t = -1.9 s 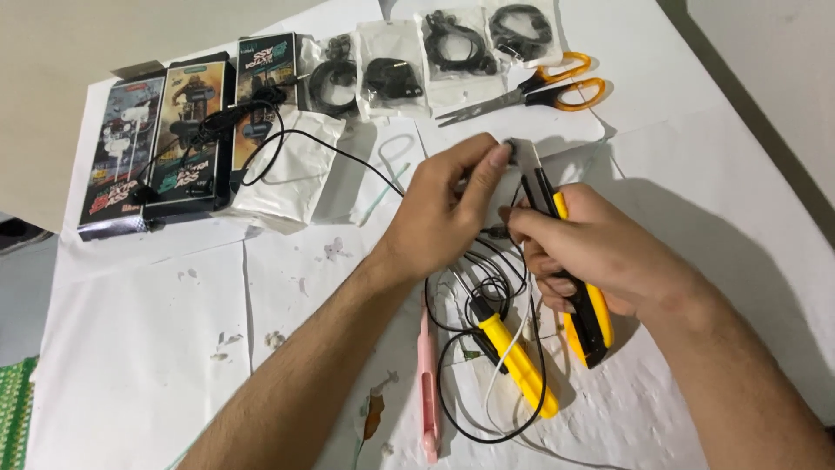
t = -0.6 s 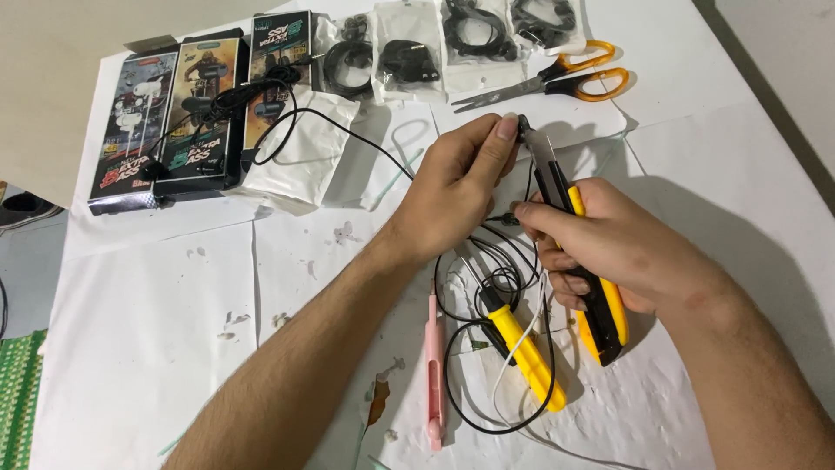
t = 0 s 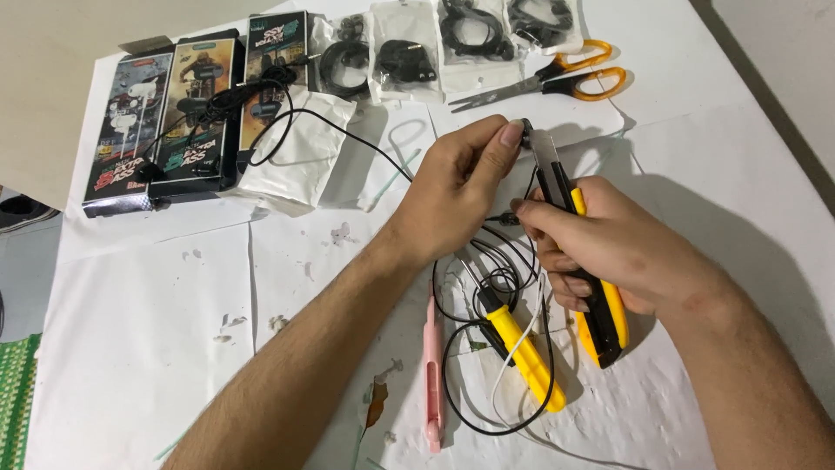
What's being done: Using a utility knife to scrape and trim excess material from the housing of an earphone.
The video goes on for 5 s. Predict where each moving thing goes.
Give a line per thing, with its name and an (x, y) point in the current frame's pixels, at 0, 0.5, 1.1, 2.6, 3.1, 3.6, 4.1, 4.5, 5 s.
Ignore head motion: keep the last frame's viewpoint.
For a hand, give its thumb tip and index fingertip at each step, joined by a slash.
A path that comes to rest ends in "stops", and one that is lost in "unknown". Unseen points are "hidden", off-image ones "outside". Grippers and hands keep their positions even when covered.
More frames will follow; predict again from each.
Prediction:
yellow and black utility knife: (578, 248) (580, 250) (598, 254) (594, 250) (599, 250) (594, 243) (595, 236) (590, 237) (584, 238)
left hand: (518, 133)/(508, 179) (526, 139)/(508, 185) (530, 148)/(505, 188) (532, 150)/(506, 188) (536, 157)/(507, 193) (529, 152)/(516, 190) (526, 147)/(503, 185) (521, 143)/(511, 184) (514, 133)/(505, 178)
right hand: (511, 209)/(552, 238) (517, 210)/(555, 238) (524, 214)/(565, 232) (523, 199)/(549, 220) (525, 199)/(542, 213) (532, 211)/(559, 205) (533, 190)/(558, 243) (528, 191)/(566, 234) (524, 199)/(556, 227)

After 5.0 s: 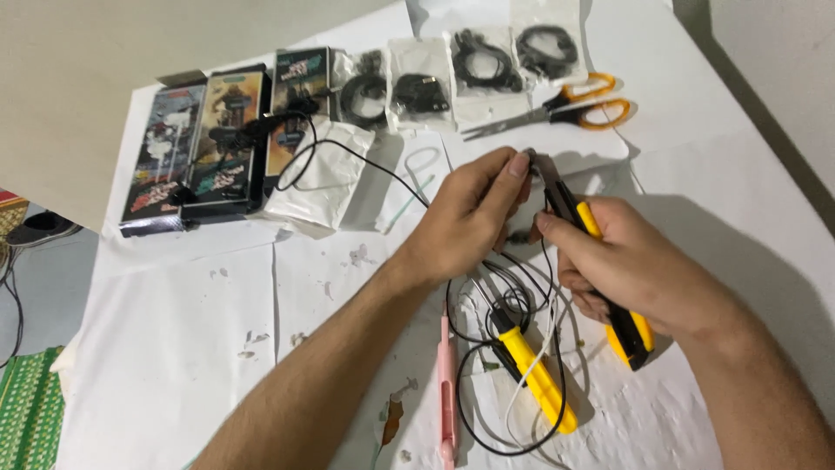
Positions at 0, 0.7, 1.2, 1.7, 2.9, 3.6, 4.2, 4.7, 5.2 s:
yellow and black utility knife: (594, 261) (596, 257) (597, 258) (604, 250) (623, 228) (596, 259) (600, 261) stops
left hand: (526, 164)/(517, 204) (536, 170)/(523, 210) (528, 161)/(519, 201) (527, 161)/(535, 188) (532, 167)/(518, 204) (531, 166)/(518, 201) (537, 174)/(520, 208) (537, 169)/(522, 208) (543, 177)/(513, 214)
right hand: (534, 223)/(566, 251) (538, 216)/(565, 239) (538, 216)/(548, 234) (547, 209)/(555, 243) (561, 187)/(582, 198) (538, 216)/(576, 242) (539, 221)/(586, 257) (539, 220)/(574, 249) (537, 222)/(576, 250)

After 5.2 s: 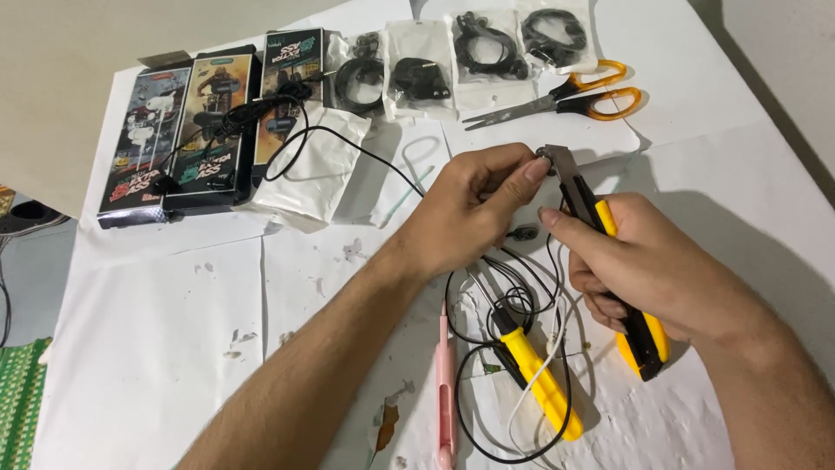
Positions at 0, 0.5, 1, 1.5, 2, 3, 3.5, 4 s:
left hand: (548, 169)/(516, 209) (547, 175)/(516, 213) (548, 170)/(528, 209) (536, 155)/(521, 198) (531, 145)/(512, 193) (542, 164)/(511, 202) (550, 177)/(521, 210) (545, 166)/(523, 205)
right hand: (539, 217)/(580, 247) (544, 217)/(589, 247) (541, 212)/(578, 246) (535, 212)/(574, 245) (533, 215)/(573, 242) (537, 208)/(557, 226) (545, 213)/(540, 197) (542, 208)/(555, 220)

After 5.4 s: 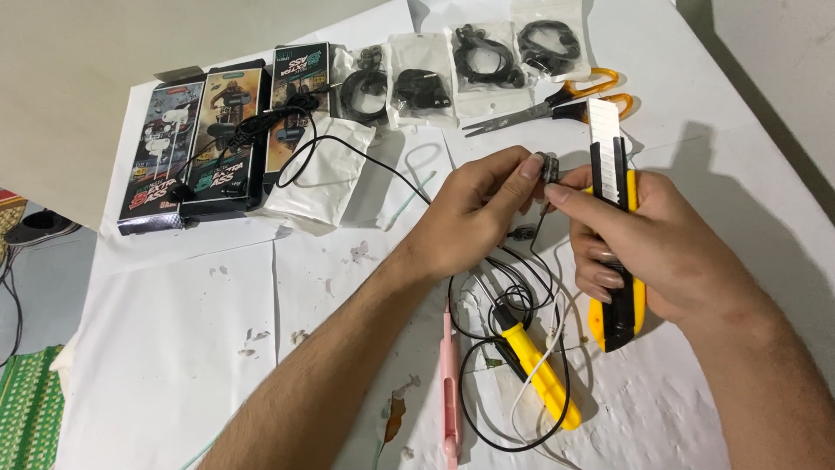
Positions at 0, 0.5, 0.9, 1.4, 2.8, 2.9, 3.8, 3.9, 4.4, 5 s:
yellow and black utility knife: (613, 225) (618, 223) (623, 220) (626, 220) (629, 225) (624, 225) (602, 260) stops
black wired earphone: (549, 168) (552, 166) (554, 164) (560, 162) (561, 180) (557, 182) (543, 163) stops
left hand: (539, 164)/(530, 204) (537, 164)/(543, 193) (525, 167)/(546, 166) (532, 167)/(549, 171) (539, 177)/(552, 177) (543, 168)/(557, 183) (534, 158)/(521, 203) (532, 158)/(520, 199) (531, 161)/(517, 203) (542, 166)/(523, 207)
right hand: (549, 193)/(561, 197) (552, 189)/(562, 197) (559, 187)/(573, 195) (570, 152)/(587, 192) (565, 182)/(583, 200) (559, 186)/(571, 205) (534, 214)/(550, 256) (531, 214)/(549, 253) (530, 217)/(565, 251) (534, 215)/(569, 238)

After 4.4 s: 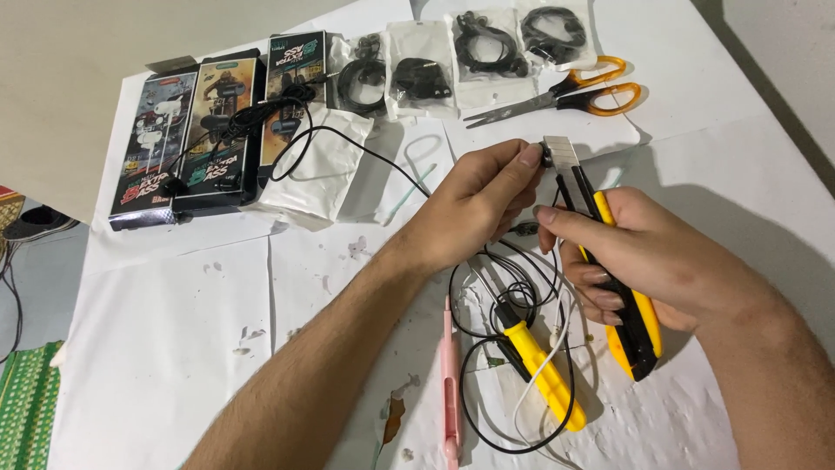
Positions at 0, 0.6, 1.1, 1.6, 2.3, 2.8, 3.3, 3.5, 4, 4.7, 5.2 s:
left hand: (536, 150)/(521, 194) (547, 155)/(527, 199) (539, 151)/(523, 196) (530, 148)/(515, 188) (536, 152)/(520, 191) (540, 154)/(520, 197) (536, 151)/(522, 193) (539, 153)/(523, 194) (550, 164)/(528, 206) (542, 155)/(535, 196) (539, 148)/(521, 193)

